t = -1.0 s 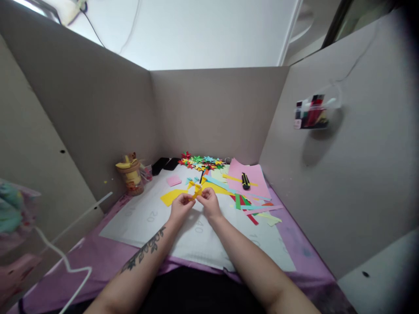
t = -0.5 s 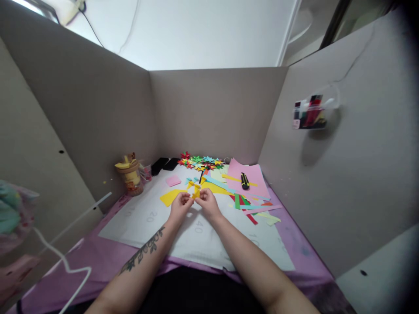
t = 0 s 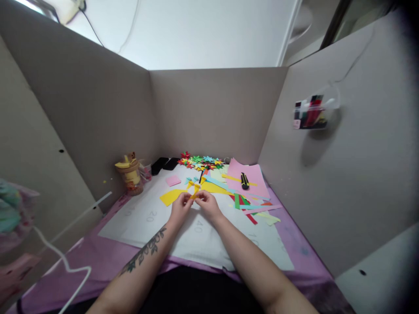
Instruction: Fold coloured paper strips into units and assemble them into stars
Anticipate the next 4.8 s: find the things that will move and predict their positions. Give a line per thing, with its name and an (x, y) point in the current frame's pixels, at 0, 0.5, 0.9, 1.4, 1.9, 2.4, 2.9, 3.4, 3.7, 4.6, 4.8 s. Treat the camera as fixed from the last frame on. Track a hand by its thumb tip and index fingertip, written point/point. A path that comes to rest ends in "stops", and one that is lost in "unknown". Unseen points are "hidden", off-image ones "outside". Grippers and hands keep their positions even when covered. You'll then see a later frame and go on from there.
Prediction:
yellow folded paper unit: (194, 197) (195, 198) (195, 196) (195, 202) (195, 204) (195, 207) (196, 203) (192, 199) stops
left hand: (192, 200)/(190, 196) (193, 201)/(192, 199) (193, 200)/(190, 198) (193, 200)/(193, 203) (193, 201)/(193, 205) (192, 200)/(192, 202) (194, 202)/(193, 204) (186, 195)/(187, 198) (188, 197)/(190, 202) (189, 196)/(191, 200) (189, 196)/(191, 199)

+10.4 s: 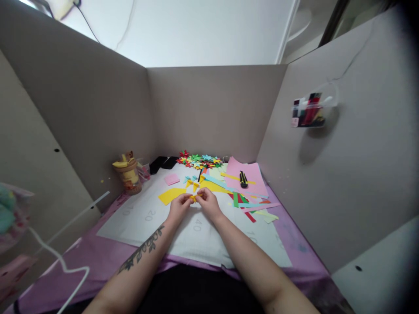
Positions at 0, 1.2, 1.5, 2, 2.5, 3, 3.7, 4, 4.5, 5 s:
yellow folded paper unit: (194, 198) (194, 202) (196, 203) (195, 204) (194, 200) (195, 197) (195, 199) (198, 197) (211, 189) (204, 186)
left hand: (192, 200)/(193, 196) (193, 199)/(192, 202) (194, 202)/(193, 202) (194, 200)/(193, 202) (190, 198)/(190, 203) (190, 197)/(190, 200) (194, 197)/(192, 193) (193, 195)/(195, 187) (194, 194)/(196, 197) (183, 196)/(185, 198)
right hand: (198, 197)/(198, 194) (196, 198)/(196, 194) (197, 198)/(198, 195) (198, 197)/(200, 195) (200, 195)/(201, 191) (199, 195)/(201, 192) (196, 197)/(198, 194) (201, 196)/(204, 194) (214, 188)/(212, 188) (208, 185)/(203, 185)

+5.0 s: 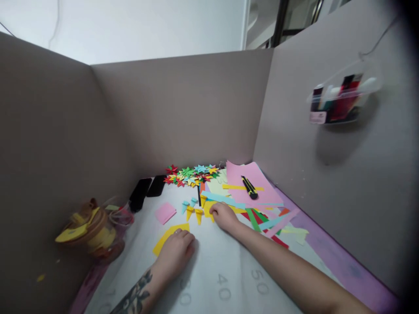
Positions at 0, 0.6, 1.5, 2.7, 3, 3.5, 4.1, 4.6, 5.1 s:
small yellow paper sheets: (166, 239) (174, 246) (164, 212) stops
small pink paper piece: (166, 213) (166, 213) (166, 213) (177, 201) (180, 197) (201, 226) (205, 229) stops
left hand: (190, 245)/(193, 246) (175, 240)/(171, 234) (159, 214)/(162, 201) unknown
right hand: (215, 212)/(209, 214) (216, 218)/(210, 220) (213, 231)/(208, 234) (214, 232)/(208, 236) (214, 230)/(208, 226) (215, 225)/(208, 223) (212, 224)/(216, 226) stops

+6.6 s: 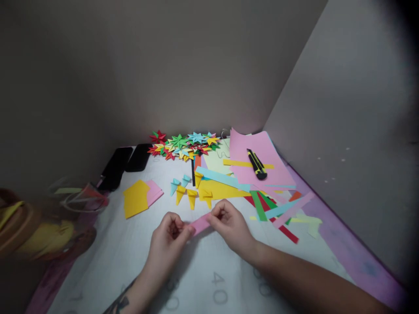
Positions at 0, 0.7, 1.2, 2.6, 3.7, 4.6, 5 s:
left hand: (192, 227)/(183, 227) (195, 231)/(191, 229) (195, 230)/(189, 223) (191, 215)/(195, 212) (187, 229)/(193, 215) (198, 243)/(205, 241) (198, 245)/(205, 234)
right hand: (208, 215)/(216, 218) (206, 221)/(212, 213) (203, 221)/(210, 209) (209, 211)/(205, 208) (209, 227)/(207, 237) (205, 219)/(205, 225) (204, 219)/(204, 224)

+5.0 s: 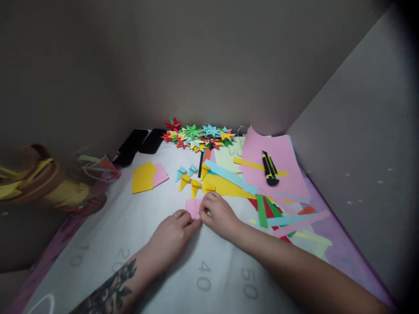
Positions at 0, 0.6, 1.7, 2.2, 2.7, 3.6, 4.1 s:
left hand: (192, 231)/(201, 223) (191, 233)/(198, 226) (191, 229)/(199, 223) (190, 231)/(197, 225) (188, 230)/(198, 228) (188, 222)/(193, 223) (190, 214)/(190, 219)
right hand: (203, 209)/(202, 214) (203, 211)/(203, 208) (203, 208)/(202, 211) (203, 208)/(203, 211) (213, 205)/(207, 203) (204, 227)/(195, 227) (203, 229)/(199, 230)

